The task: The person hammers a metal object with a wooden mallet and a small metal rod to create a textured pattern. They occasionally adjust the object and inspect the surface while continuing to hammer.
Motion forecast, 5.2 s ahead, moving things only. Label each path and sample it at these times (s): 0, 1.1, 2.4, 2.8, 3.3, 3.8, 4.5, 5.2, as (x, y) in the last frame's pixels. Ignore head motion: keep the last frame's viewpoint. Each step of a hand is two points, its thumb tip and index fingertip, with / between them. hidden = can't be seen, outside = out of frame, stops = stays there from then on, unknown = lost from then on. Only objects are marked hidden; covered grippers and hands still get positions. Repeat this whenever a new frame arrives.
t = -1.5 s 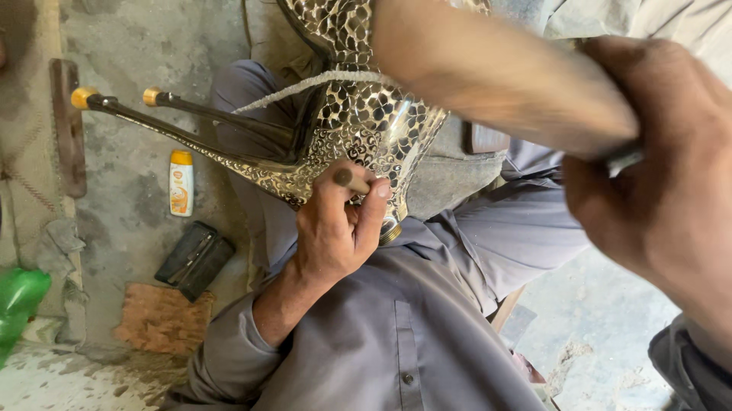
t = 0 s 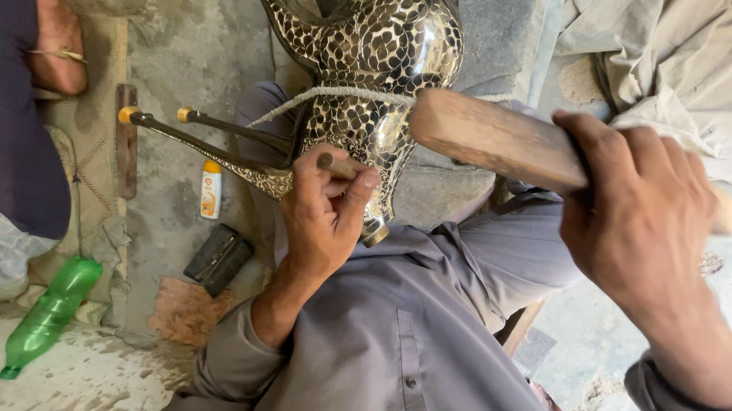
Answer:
wooden mallet stick: (549, 158) (499, 158) (478, 147) (467, 144) (459, 139) (466, 115) (410, 96) (422, 92)
small metal chisel rod: (342, 168) hidden hidden hidden hidden (298, 165) (316, 163) hidden
left hand: (369, 175)/(341, 148) (364, 182)/(346, 161) (358, 182)/(349, 164) (354, 180)/(345, 158) (350, 177)/(339, 157) (323, 169)/(306, 147) (338, 166)/(323, 150) (328, 163)/(320, 143)
right hand: (587, 173)/(576, 122) (539, 167)/(491, 95) (548, 148)/(493, 96) (538, 153)/(473, 84) (535, 162)/(474, 86) (544, 134)/(500, 82) (481, 120)/(415, 29) (508, 132)/(447, 63)

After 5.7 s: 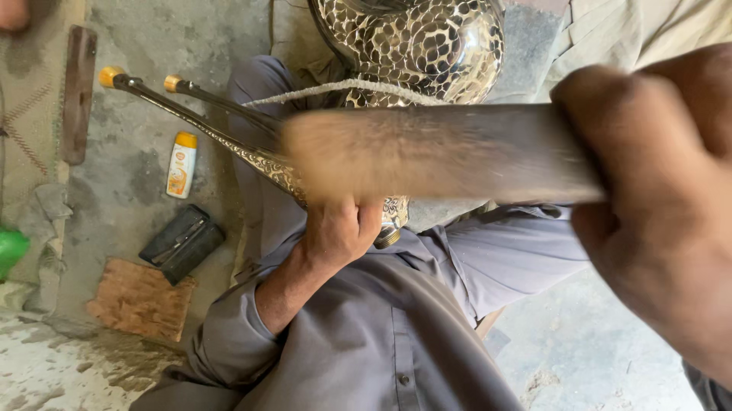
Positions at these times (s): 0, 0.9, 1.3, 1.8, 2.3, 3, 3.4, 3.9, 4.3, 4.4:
wooden mallet stick: (515, 153) (513, 166) (524, 169) (592, 195) (573, 183) (606, 187) (607, 175) (596, 187) (587, 189) (597, 179)
small metal chisel rod: hidden hidden hidden (433, 139) (475, 158) (473, 151) stops
left hand: (381, 179)/(372, 155) (380, 183)/(367, 172) (383, 192)/(376, 187) (436, 154)/(444, 115) (469, 175)/(490, 142) (470, 172)/(484, 141) (470, 169)/(485, 138) (473, 164)/(488, 135) (470, 167)/(484, 139) (468, 167)/(481, 140)
right hand: (592, 176)/(567, 93) (576, 173)/(572, 90) (613, 178)/(606, 117) (605, 243)/(636, 189) (583, 203)/(596, 148) (600, 215)/(639, 160) (601, 213)/(637, 162) (602, 209)/(636, 166) (595, 212)/(622, 166) (590, 213)/(614, 163)

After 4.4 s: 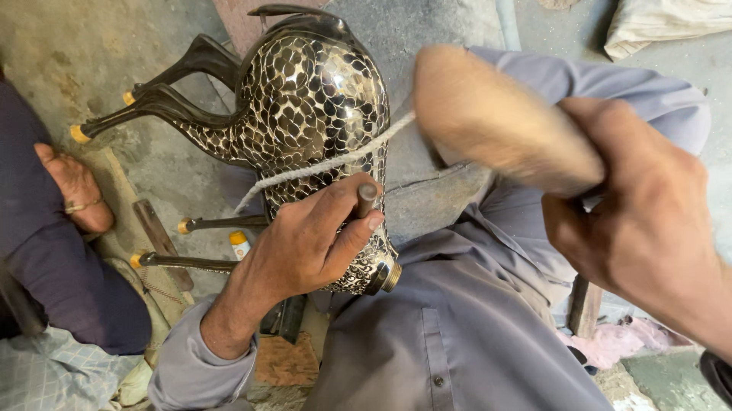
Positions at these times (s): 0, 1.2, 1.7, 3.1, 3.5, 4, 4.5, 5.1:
wooden mallet stick: (543, 143) (539, 148) (512, 175) (540, 166) (529, 170) (540, 177) (597, 203) (642, 155)
small metal chisel rod: (365, 202) (365, 217) (366, 218) (364, 218) (364, 216) (382, 212) (387, 215) (438, 197)
left hand: (374, 222)/(368, 191) (376, 235)/(368, 201) (377, 235)/(367, 206) (373, 240)/(366, 207) (371, 239)/(365, 199) (386, 240)/(381, 204) (400, 236)/(389, 205) (438, 222)/(430, 193)
right hand: (559, 187)/(553, 114) (545, 194)/(542, 133) (543, 196)/(547, 135) (546, 215)/(546, 156) (562, 217)/(539, 159) (550, 223)/(547, 169) (586, 248)/(608, 203) (576, 222)/(610, 168)

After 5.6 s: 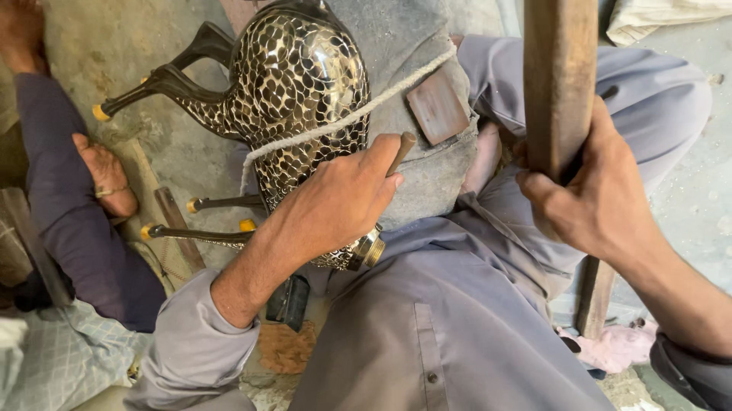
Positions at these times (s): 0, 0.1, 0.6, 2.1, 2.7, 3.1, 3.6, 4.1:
wooden mallet stick: (560, 86) (530, 145) (525, 130) (529, 196) (481, 149) (443, 163) (441, 148) (454, 179)
small metal chisel rod: (399, 155) (399, 155) (398, 153) (377, 166) (332, 210) (333, 211) (328, 203) hidden
left hand: (398, 182)/(390, 154) (398, 182)/(388, 155) (396, 182)/(388, 151) (372, 201)/(366, 169) (352, 215)/(330, 194) (350, 215)/(333, 208) (346, 213)/(328, 195) (332, 216)/(314, 196)
right hand: (539, 174)/(542, 114) (542, 170)/(539, 111) (530, 179)/(540, 121) (518, 238)/(535, 196) (505, 172)/(498, 117) (496, 176)/(464, 110) (496, 190)/(475, 120) (510, 193)/(476, 140)

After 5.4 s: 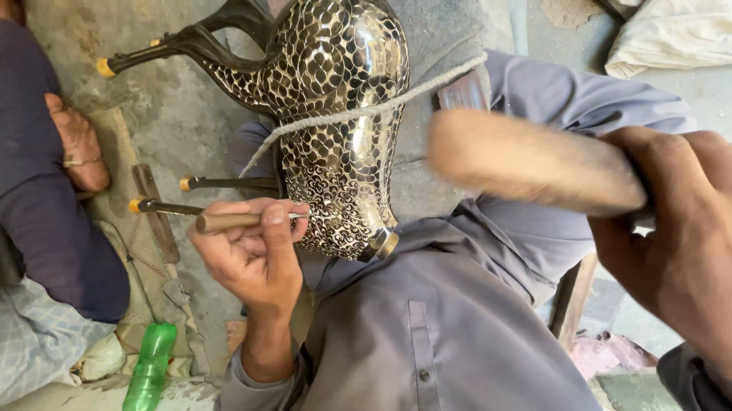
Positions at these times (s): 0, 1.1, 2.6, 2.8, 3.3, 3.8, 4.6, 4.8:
wooden mallet stick: (578, 171) (554, 153) (564, 137) (565, 128) (660, 90) (603, 131) (580, 137) (575, 139)
small metal chisel rod: (252, 220) (397, 152) (401, 144) (402, 141) (399, 142) (434, 140) stops
left hand: (279, 207)/(249, 207) (410, 165)/(406, 129) (411, 160)/(410, 116) (411, 160)/(412, 112) (410, 163)/(406, 125) (434, 163)/(431, 129) (433, 159)/(432, 123) (433, 159)/(433, 118)
right hand: (598, 200)/(616, 149) (592, 186)/(609, 111) (615, 180)/(605, 94) (612, 159)/(602, 70) (607, 164)/(628, 81) (634, 180)/(650, 99) (591, 179)/(614, 106) (587, 178)/(606, 103)

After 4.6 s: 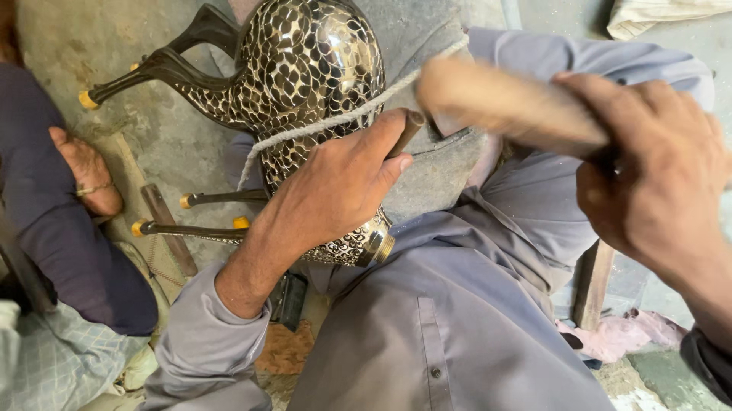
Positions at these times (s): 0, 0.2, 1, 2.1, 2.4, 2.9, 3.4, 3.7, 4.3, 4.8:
wooden mallet stick: (560, 120) (555, 124) (548, 130) (551, 129) (606, 74) (549, 140) (669, 81) (630, 73) (484, 116) (495, 64)
small metal chisel rod: (405, 135) (404, 136) (407, 137) (400, 146) (402, 145) (402, 145) (262, 151) (292, 174) (288, 181) (331, 179)
left hand: (407, 161)/(402, 125) (407, 162)/(401, 119) (404, 163)/(401, 123) (404, 174)/(392, 143) (403, 175)/(393, 140) (402, 177)/(392, 140) (297, 156)/(277, 138) (322, 178)/(294, 157) (319, 181)/(295, 173) (348, 179)/(321, 164)
right hand: (578, 163)/(592, 84) (573, 163)/(582, 82) (583, 167)/(589, 93) (576, 163)/(589, 94) (575, 168)/(593, 100) (583, 173)/(589, 112) (613, 182)/(654, 131) (596, 159)/(635, 124) (562, 141)/(526, 74) (567, 76)/(542, 43)

